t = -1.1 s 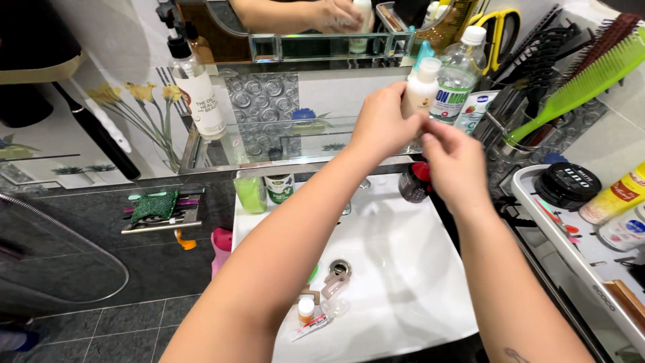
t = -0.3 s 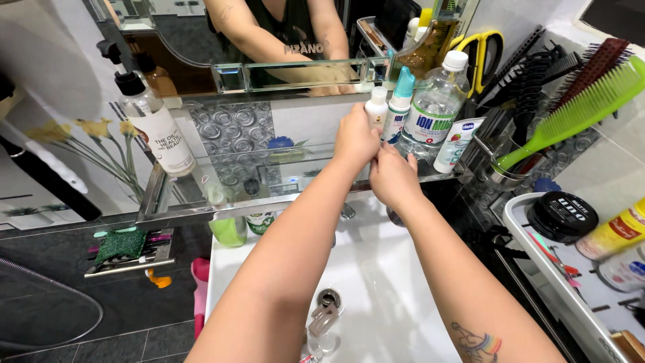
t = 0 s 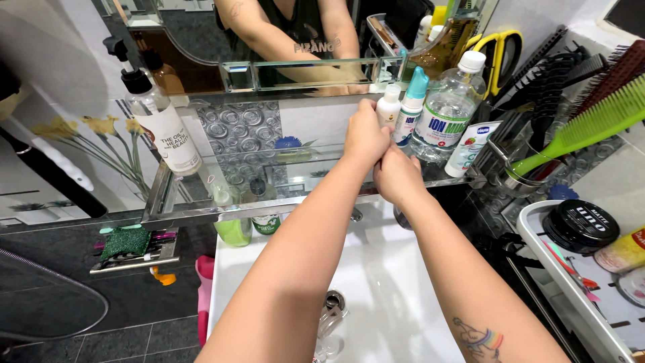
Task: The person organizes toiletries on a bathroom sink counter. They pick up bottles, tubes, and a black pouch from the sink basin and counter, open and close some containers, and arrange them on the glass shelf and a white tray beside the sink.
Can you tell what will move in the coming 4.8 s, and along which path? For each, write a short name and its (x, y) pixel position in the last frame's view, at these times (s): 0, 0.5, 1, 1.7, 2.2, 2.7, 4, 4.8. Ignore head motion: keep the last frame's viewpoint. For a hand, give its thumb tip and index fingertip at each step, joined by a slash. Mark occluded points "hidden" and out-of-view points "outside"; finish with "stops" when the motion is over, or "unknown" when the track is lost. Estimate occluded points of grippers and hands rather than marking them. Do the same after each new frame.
brown hair claw clip: (297, 336) (297, 336) (297, 336) (293, 327) (281, 329) (263, 309) (243, 150) (250, 145)
translucent pink hair claw clip: (331, 321) (331, 321) (331, 321) (323, 321) (328, 320) (335, 297) (285, 146) (281, 142)
left hand: (392, 127)/(375, 106) (385, 152)/(371, 127) (284, 319)/(288, 306) (276, 331)/(279, 323) (262, 336)/(266, 329) (244, 330)/(244, 323) (220, 162)/(222, 154) (230, 148)/(237, 143)
right hand: (376, 158)/(379, 143) (397, 180)/(400, 166) (343, 325)/(333, 302) (330, 316)/(322, 307) (335, 322)/(327, 308) (334, 308)/(334, 284) (288, 156)/(290, 131) (283, 149)/(281, 125)

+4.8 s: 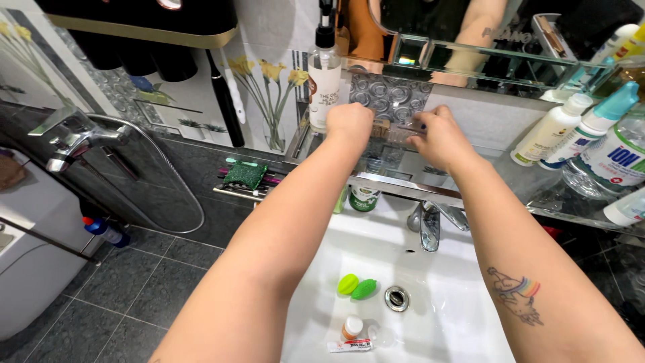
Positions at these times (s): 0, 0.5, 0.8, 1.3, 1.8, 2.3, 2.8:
brown hair claw clip: (377, 128) (375, 128) (376, 127) (355, 125) stops
neon yellow oval case: (348, 284) (348, 284) (348, 284) (348, 284) (348, 284) (349, 289) (366, 238)
green oval case: (364, 289) (364, 289) (364, 289) (364, 289) (364, 289) (357, 295) (393, 249)
left hand: (357, 126)/(364, 123) (354, 123)/(358, 123) (356, 124)/(360, 121) (377, 202)/(382, 182) (327, 296)/(345, 274) (338, 292)/(348, 282) (367, 256)/(363, 226)
right hand: (409, 142)/(415, 117) (406, 140)/(405, 123) (402, 141)/(404, 121) (400, 205)/(400, 189) (374, 304)/(375, 283) (368, 302)/(363, 293) (386, 254)/(401, 249)

